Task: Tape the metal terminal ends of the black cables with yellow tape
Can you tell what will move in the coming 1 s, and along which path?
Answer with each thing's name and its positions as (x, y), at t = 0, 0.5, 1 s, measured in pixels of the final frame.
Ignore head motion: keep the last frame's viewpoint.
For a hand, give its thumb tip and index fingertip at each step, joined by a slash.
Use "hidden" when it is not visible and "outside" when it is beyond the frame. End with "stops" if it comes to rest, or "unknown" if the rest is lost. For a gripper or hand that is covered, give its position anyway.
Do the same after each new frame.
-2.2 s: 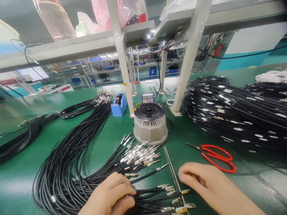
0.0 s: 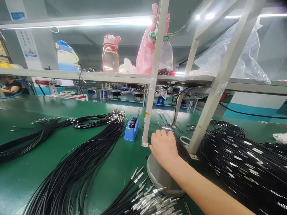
right hand: (150, 142)/(156, 141) (167, 132)/(165, 134) (197, 203)/(194, 167)

